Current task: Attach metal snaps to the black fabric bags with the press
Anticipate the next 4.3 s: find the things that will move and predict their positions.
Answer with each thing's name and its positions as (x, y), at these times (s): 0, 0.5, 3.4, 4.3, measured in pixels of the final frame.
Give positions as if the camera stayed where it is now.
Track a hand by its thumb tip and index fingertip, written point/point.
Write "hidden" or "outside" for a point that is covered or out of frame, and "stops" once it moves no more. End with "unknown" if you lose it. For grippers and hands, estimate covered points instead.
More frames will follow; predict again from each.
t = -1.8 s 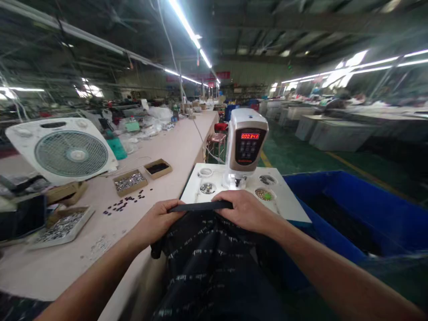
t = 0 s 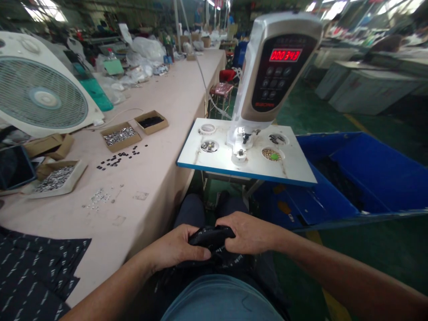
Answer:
black patterned fabric bag: (213, 254) (213, 255) (214, 230) (212, 265)
small metal snap: hidden hidden (160, 182) (223, 258)
left hand: (210, 255)/(209, 254) (208, 252)/(210, 250) (210, 251)/(209, 249) (211, 270)/(219, 267)
right hand: (229, 243)/(225, 242) (222, 250)/(223, 242) (158, 188)/(163, 184) (228, 262)/(221, 246)

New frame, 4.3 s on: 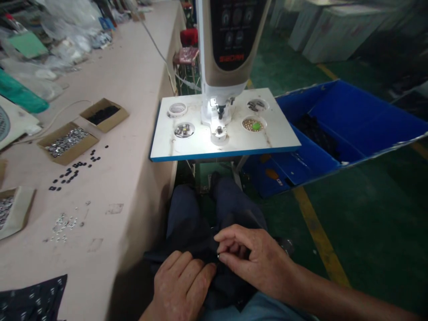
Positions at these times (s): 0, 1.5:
black patterned fabric bag: (207, 267) (214, 254)
left hand: (206, 275)/(215, 266) (209, 257)/(211, 257)
right hand: (225, 256)/(214, 243) (230, 257)/(202, 241)

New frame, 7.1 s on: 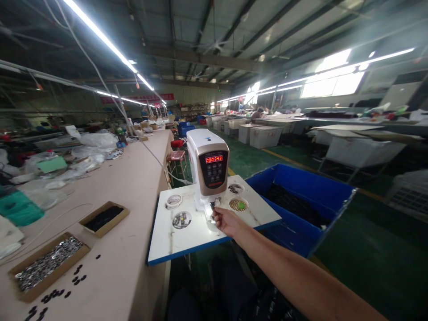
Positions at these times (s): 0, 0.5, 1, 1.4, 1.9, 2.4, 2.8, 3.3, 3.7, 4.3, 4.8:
black patterned fabric bag: hidden hidden (248, 305) (237, 280) (232, 278) (233, 286) (231, 280) (225, 262) (223, 254) stops

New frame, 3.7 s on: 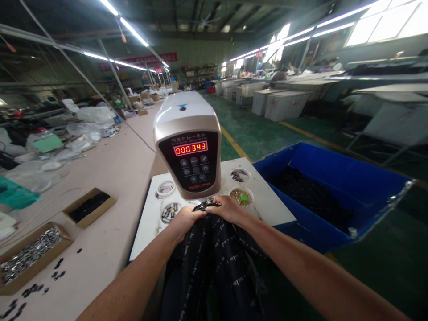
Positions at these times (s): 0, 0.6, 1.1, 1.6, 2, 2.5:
left hand: (207, 214)/(207, 214) (207, 213)/(207, 214) (202, 210)/(199, 213) stops

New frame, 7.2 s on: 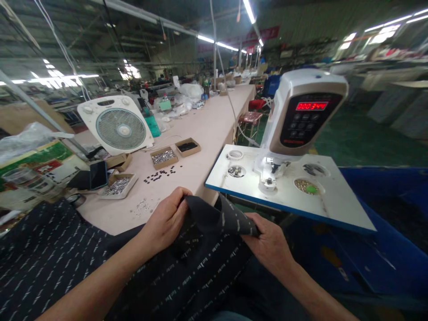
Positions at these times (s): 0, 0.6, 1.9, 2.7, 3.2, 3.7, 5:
black patterned fabric bag: (191, 263) (201, 290) (215, 258) (216, 291) (213, 280) (213, 279) (216, 268)
left hand: (189, 199)/(192, 203) (212, 243)/(211, 222) (196, 239)/(205, 240) (211, 286)/(217, 276) (209, 260)/(214, 260) (208, 274)/(212, 270) (210, 268)/(214, 263)
right hand: (240, 226)/(240, 216) (208, 245)/(212, 248) (229, 240)/(226, 240) (218, 256)/(224, 263) (212, 255)/(220, 262) (211, 255)/(214, 255) (210, 252)/(215, 259)

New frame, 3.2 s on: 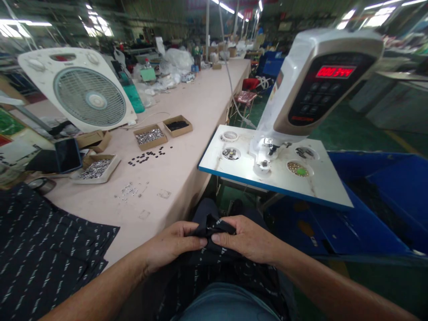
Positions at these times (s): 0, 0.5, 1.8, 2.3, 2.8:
black patterned fabric bag: (213, 263) (212, 261) (214, 250) (218, 249) (213, 250)
left hand: (209, 245)/(212, 243) (208, 258)/(211, 253) (209, 252)/(212, 245) (212, 232)/(218, 233) (207, 236)/(216, 236)
right hand: (212, 239)/(219, 245) (211, 239)/(213, 237) (208, 235)/(213, 241) (212, 231)/(217, 238) (213, 241)/(216, 234)

